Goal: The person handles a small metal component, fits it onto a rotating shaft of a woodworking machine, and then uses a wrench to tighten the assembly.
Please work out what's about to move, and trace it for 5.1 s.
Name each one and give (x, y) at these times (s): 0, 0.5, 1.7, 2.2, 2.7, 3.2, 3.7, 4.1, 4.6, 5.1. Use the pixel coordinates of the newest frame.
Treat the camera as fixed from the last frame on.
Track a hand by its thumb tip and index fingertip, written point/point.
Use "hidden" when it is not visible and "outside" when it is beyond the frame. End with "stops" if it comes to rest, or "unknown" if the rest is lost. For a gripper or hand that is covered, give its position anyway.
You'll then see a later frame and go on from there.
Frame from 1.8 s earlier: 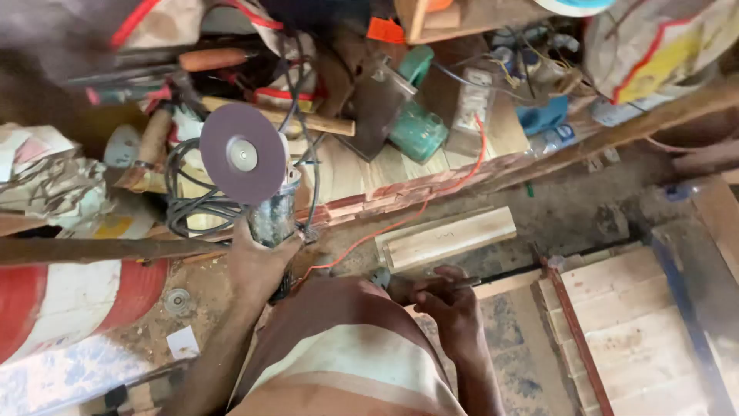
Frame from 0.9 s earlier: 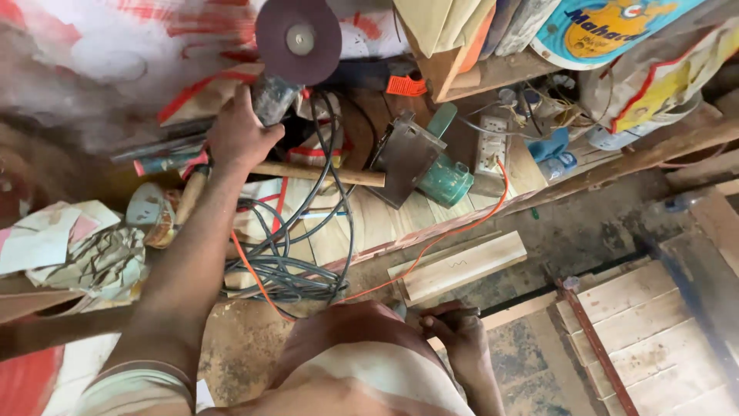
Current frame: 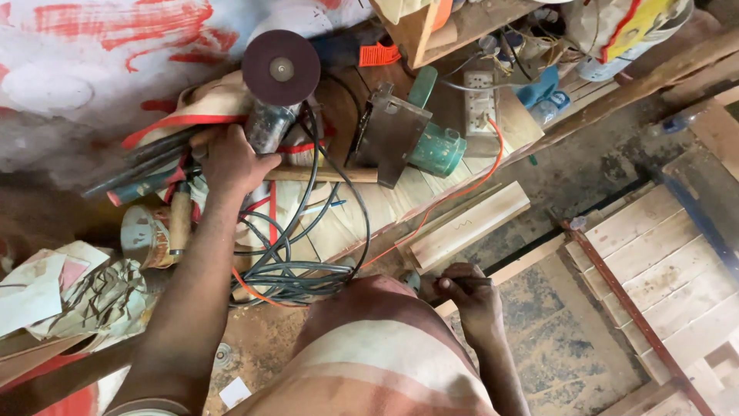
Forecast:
small dark metal bit: (471, 281) (516, 237) hidden hidden hidden (590, 263) (606, 321) (578, 318) (579, 377) outside
left hand: (279, 163)/(242, 138) (280, 163)/(231, 128) (428, 235)/(420, 205) (442, 291)/(440, 257) (469, 291)/(460, 258) (574, 276)/(568, 251) (611, 302)/(606, 288) (584, 279)/(585, 286) (614, 366)/(614, 361) outside
right hand: (443, 279)/(442, 278) (499, 238)/(490, 227) (481, 126)/(482, 117) (476, 120)/(478, 113) (502, 94)/(505, 90) (611, 267)/(603, 252) (615, 344)/(604, 329) (592, 341)/(578, 327) (573, 393)/(571, 369) outside

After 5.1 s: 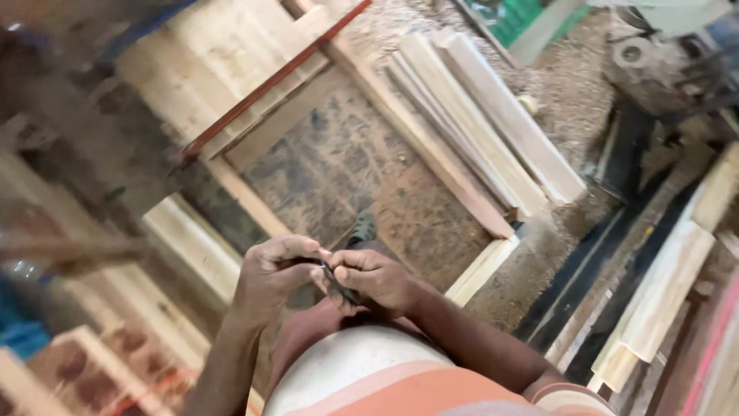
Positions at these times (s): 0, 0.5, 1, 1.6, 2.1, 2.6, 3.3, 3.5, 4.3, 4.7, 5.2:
small dark metal bit: (338, 284) (497, 173) (581, 120) (619, 77) (583, 29) outside outside outside outside outside outside
left hand: (314, 273)/(316, 250) (478, 161)/(490, 142) (569, 118)/(575, 118) (624, 49)/(625, 47) (566, 13)/(563, 7) outside outside outside outside outside outside
right hand: (339, 271)/(328, 280) (522, 160)/(501, 172) (607, 117)/(589, 121) (626, 66)/(604, 71) (594, 7)/(575, 24) outside outside outside outside outside outside

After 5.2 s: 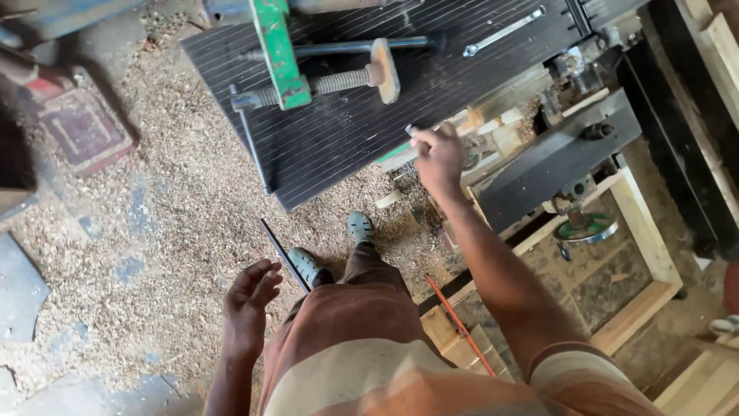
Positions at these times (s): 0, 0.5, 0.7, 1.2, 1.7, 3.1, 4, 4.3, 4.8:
small dark metal bit: (413, 134) (429, 125) (475, 105) (401, 171) (419, 218) (494, 288) outside outside outside
left hand: (270, 274)/(270, 263) (281, 260)/(281, 251) (291, 256)/(291, 246) (369, 212)/(359, 195) (403, 199)/(417, 191) (469, 239)/(475, 234) outside (688, 415)/outside outside
right hand: (432, 135)/(425, 132) (442, 129)/(437, 118) (460, 121)/(454, 110) (404, 171)/(397, 163) (433, 207)/(416, 206) (494, 295)/(484, 280) outside outside outside

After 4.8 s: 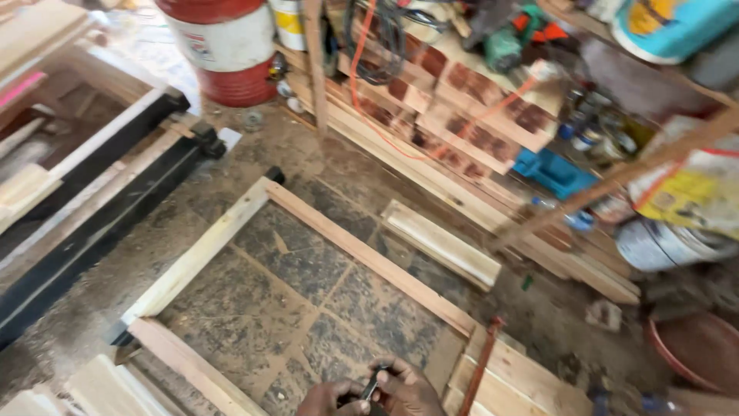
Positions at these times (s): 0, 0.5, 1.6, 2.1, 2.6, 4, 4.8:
small dark metal bit: (371, 387) (343, 182) outside outside outside outside outside
left hand: (361, 395)/(362, 399) (345, 198)/(341, 198) outside outside outside outside outside
right hand: (382, 367)/(376, 360) (351, 168)/(341, 172) outside outside outside outside outside

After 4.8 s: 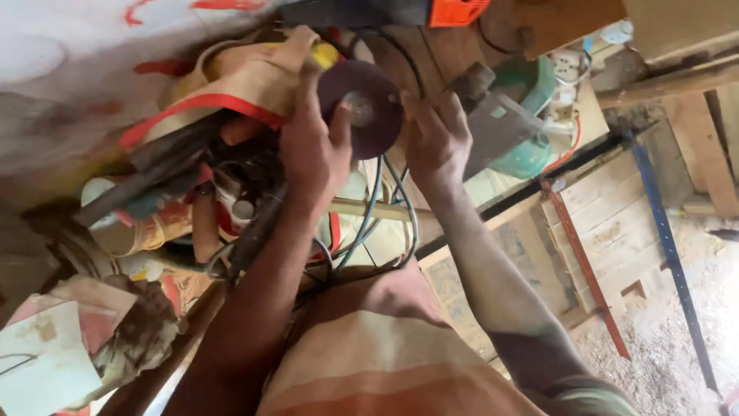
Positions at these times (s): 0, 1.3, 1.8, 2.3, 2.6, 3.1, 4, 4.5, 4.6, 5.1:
angle grinder with maroon disc: (330, 134) (345, 102) (337, 110) (327, 134) (317, 138) (316, 144) (315, 147) (309, 147) (307, 146) (321, 141)
small dark metal bit: (403, 109) (410, 159) (417, 133) (389, 113) (388, 117) (378, 139) (382, 149) (373, 123) (377, 159) (388, 198)
left hand: (345, 110)/(314, 71) (409, 155)/(406, 138) (354, 100)/(304, 40) (338, 117)/(316, 66) (330, 115)/(311, 72) (325, 123)/(311, 84) (324, 123)/(310, 87) (315, 125)/(302, 88) (315, 122)/(303, 88) (393, 207)/(379, 166)
right hand: (414, 118)/(411, 107) (423, 164)/(408, 149) (422, 144)/(413, 117) (396, 116)/(387, 98) (396, 116)/(386, 99) (392, 140)/(379, 129) (395, 147)/(375, 133) (389, 138)/(371, 117) (391, 159)/(380, 139) (409, 191)/(388, 192)

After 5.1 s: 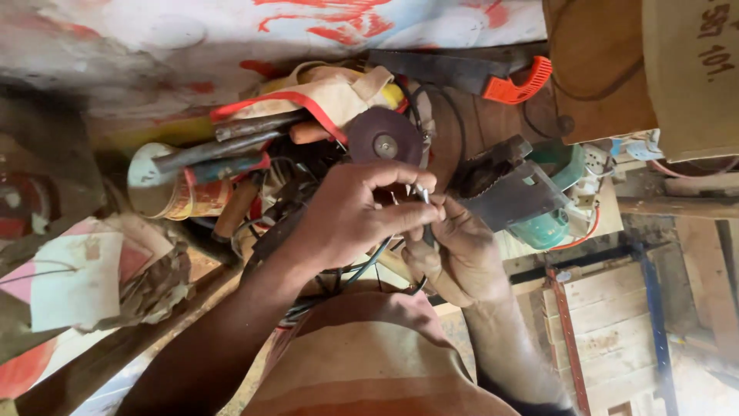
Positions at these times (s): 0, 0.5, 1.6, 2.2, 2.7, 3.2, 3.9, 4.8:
angle grinder with maroon disc: (369, 153) (369, 153) (358, 171) (357, 165) (371, 160) (371, 160) (355, 175) (359, 173)
small dark metal bit: (425, 210) (418, 222) (417, 183) (416, 144) (433, 212) (422, 219) (421, 173) (421, 183)
left hand: (431, 216)/(425, 182) (405, 219)/(411, 192) (390, 192)/(383, 149) (388, 193)/(383, 145) (426, 222)/(423, 179) (407, 203)/(416, 184) (380, 186)/(383, 150) (391, 193)/(388, 152)
right hand: (443, 211)/(425, 207) (437, 213)/(410, 204) (427, 178)/(420, 161) (431, 152)/(421, 136) (451, 212)/(430, 197) (440, 213)/(418, 195) (429, 178)/(423, 163) (431, 187)/(423, 169)

